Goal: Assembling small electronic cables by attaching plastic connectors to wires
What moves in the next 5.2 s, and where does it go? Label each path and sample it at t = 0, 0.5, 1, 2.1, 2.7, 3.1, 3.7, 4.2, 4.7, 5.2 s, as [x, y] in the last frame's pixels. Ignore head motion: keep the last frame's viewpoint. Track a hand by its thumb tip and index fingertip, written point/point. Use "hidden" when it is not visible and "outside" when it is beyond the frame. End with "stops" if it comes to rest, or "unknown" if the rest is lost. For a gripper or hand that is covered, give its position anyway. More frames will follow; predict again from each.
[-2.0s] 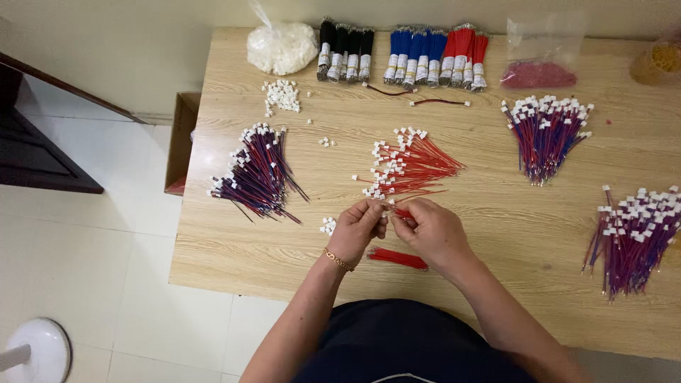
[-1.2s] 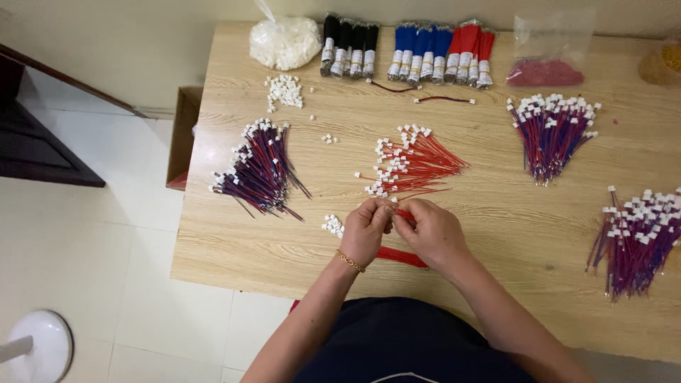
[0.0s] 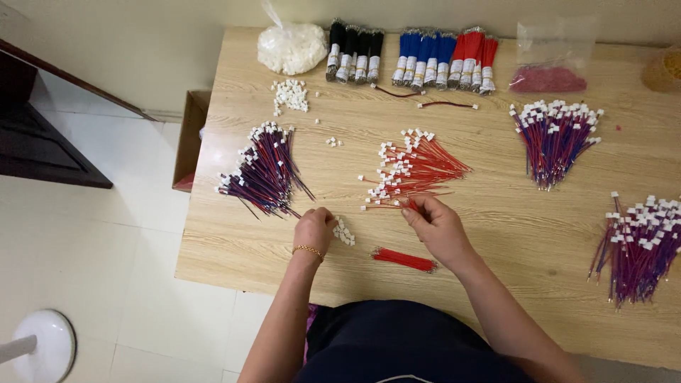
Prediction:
small bunch of red wires: [414, 206] [410, 210] [411, 211] [417, 213] [421, 197] [439, 193] [415, 210] stops
white plastic connector: hidden [339, 207] [393, 210] [394, 213] [385, 199] hidden hidden hidden hidden hidden
left hand: [336, 223]/[330, 220] [340, 214]/[343, 206] [394, 212]/[393, 205] [389, 213]/[391, 205] [384, 204]/[383, 194] [336, 204]/[335, 191] [348, 220]/[342, 214] [343, 215]/[340, 213] [376, 200]/[382, 191] [383, 202]/[388, 197]
right hand: [405, 209]/[403, 204] [400, 213]/[399, 213] [399, 216]/[398, 212] [402, 217]/[408, 213] [412, 197]/[407, 197] [430, 194]/[425, 187] [404, 214]/[403, 208] [405, 217]/[404, 213] [402, 212]/[404, 213] [402, 212]/[406, 214]

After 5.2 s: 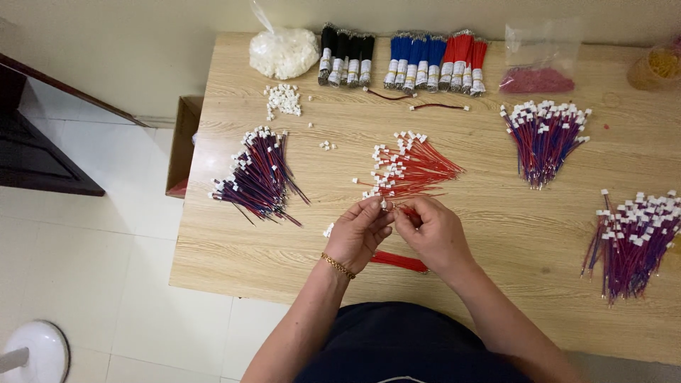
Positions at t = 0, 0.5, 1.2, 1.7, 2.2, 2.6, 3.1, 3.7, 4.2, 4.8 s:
small bunch of red wires: [411, 214] [414, 215] [408, 215] [435, 191] [409, 212] [398, 213] [399, 212] [405, 208] [411, 209] [411, 210]
white plastic connector: [384, 204] [385, 206] [387, 211] [362, 198] hidden hidden hidden hidden hidden hidden
left hand: [377, 204]/[381, 199] [377, 206]/[382, 201] [382, 211]/[385, 205] [362, 203]/[363, 190] [349, 225]/[344, 222] [378, 215]/[380, 202] [388, 213]/[387, 211] [386, 212]/[388, 209] [378, 209]/[381, 200] [375, 209]/[379, 201]
right hand: [395, 214]/[400, 216] [400, 211]/[405, 213] [393, 214]/[398, 215] [428, 191]/[420, 187] [399, 213]/[399, 214] [393, 216]/[392, 217] [393, 218]/[395, 219] [395, 211]/[395, 215] [396, 217]/[397, 212] [398, 216]/[396, 212]

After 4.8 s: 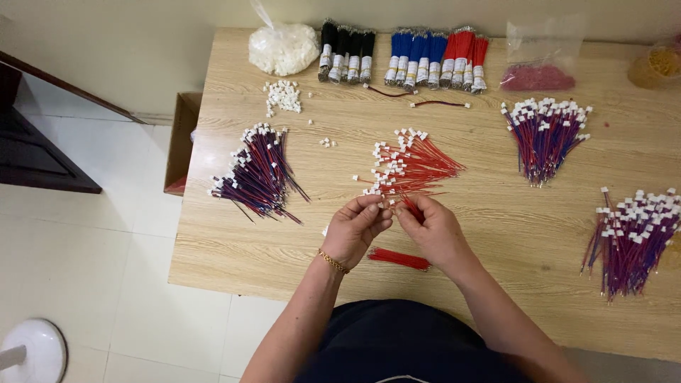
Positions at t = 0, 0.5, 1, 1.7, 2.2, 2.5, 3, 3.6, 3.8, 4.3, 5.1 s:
small bunch of red wires: [412, 207] [409, 210] [406, 210] [403, 210] [402, 211] [403, 212] [405, 212] [425, 193] [444, 187] [417, 220] [415, 211]
left hand: [376, 206]/[380, 198] [381, 213]/[382, 201] [383, 213]/[383, 201] [384, 215]/[384, 204] [386, 217]/[387, 206] [385, 215]/[387, 206] [386, 216]/[388, 206] [378, 204]/[380, 194] [368, 201]/[373, 186] [345, 233]/[338, 222] [389, 213]/[385, 202]
right hand: [399, 213]/[397, 209] [395, 212]/[398, 207] [395, 214]/[399, 210] [395, 215]/[402, 214] [395, 217]/[403, 215] [394, 216]/[401, 215] [395, 215]/[401, 215] [417, 198]/[412, 196] [434, 190]/[429, 189] [408, 222]/[406, 217] [400, 212]/[397, 209]

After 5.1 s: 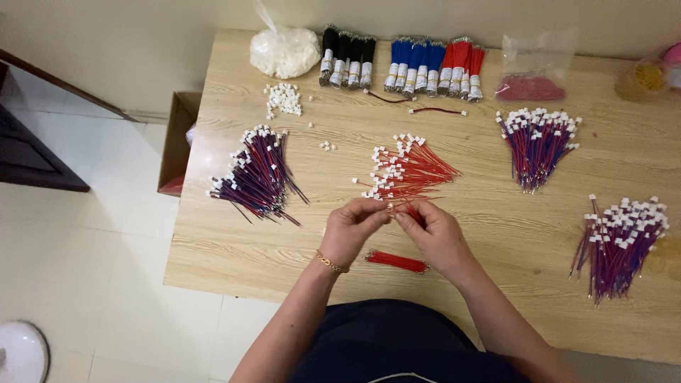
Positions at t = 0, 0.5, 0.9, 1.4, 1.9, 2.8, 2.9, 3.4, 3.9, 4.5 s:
small bunch of red wires: [414, 214] [413, 219] [419, 224] [413, 218] [414, 222] [410, 219] [410, 221] [411, 228] [399, 225] [399, 223]
left hand: [388, 216]/[385, 204] [389, 219]/[391, 212] [387, 222]/[391, 209] [387, 218]/[391, 205] [390, 222]/[392, 210] [389, 217]/[392, 211] [381, 207]/[384, 199] [325, 224]/[331, 217] [335, 232]/[337, 229] [336, 224]/[336, 217]
right hand: [400, 214]/[397, 211] [399, 221]/[398, 223] [403, 227]/[402, 226] [398, 226]/[401, 224] [399, 227]/[406, 225] [399, 217]/[399, 215] [420, 214]/[419, 208] [403, 228]/[405, 228] [396, 232]/[392, 226] [393, 226]/[390, 226]

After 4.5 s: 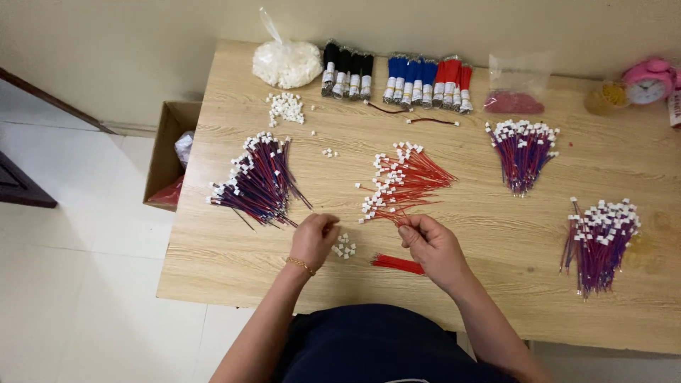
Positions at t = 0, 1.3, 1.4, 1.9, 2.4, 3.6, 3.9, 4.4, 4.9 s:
small bunch of red wires: [408, 223] [420, 216] [419, 216] [417, 221] [413, 221] [438, 207] [444, 204] [412, 226] [409, 231]
white plastic connector: hidden [391, 215] [390, 214] [392, 217] [394, 220] [377, 203] hidden hidden hidden
left hand: [339, 229]/[338, 223] [387, 211]/[395, 209] [385, 209]/[393, 208] [387, 212]/[392, 209] [389, 216]/[392, 215] [380, 206]/[378, 203] [341, 223]/[342, 213] [351, 241]/[350, 237] [358, 249]/[356, 244]
right hand: [402, 226]/[398, 226] [408, 223]/[408, 220] [406, 225]/[407, 221] [405, 223]/[406, 222] [403, 224]/[408, 225] [427, 205]/[420, 203] [446, 209]/[439, 205] [408, 228]/[404, 222] [406, 235]/[403, 228]

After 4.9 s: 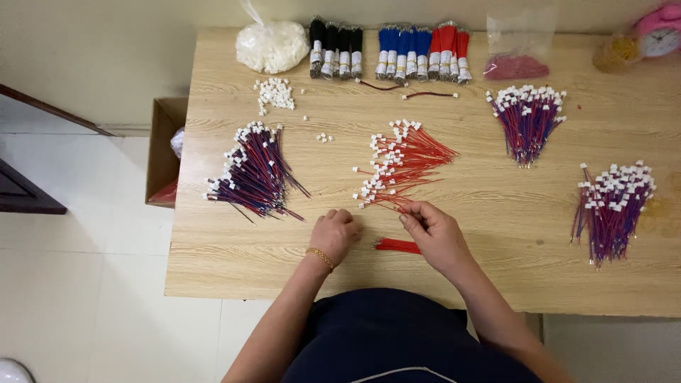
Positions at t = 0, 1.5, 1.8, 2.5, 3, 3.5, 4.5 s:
small bunch of red wires: [408, 214] [406, 202] [408, 203] [414, 201] [411, 203] hidden hidden
white plastic connector: hidden [369, 199] [392, 201] [389, 199] [389, 196] [393, 196] [370, 190]
left hand: [359, 235]/[358, 229] [364, 203]/[370, 196] [392, 203]/[396, 199] [384, 198]/[392, 190] [382, 194]/[388, 190] [386, 197]/[389, 192] [373, 191]/[370, 189]
right hand: [405, 218]/[401, 211] [397, 211]/[395, 207] [398, 208]/[399, 206] [402, 207]/[400, 205] [400, 207]/[403, 205] [398, 208]/[402, 207] [415, 184]/[410, 182]

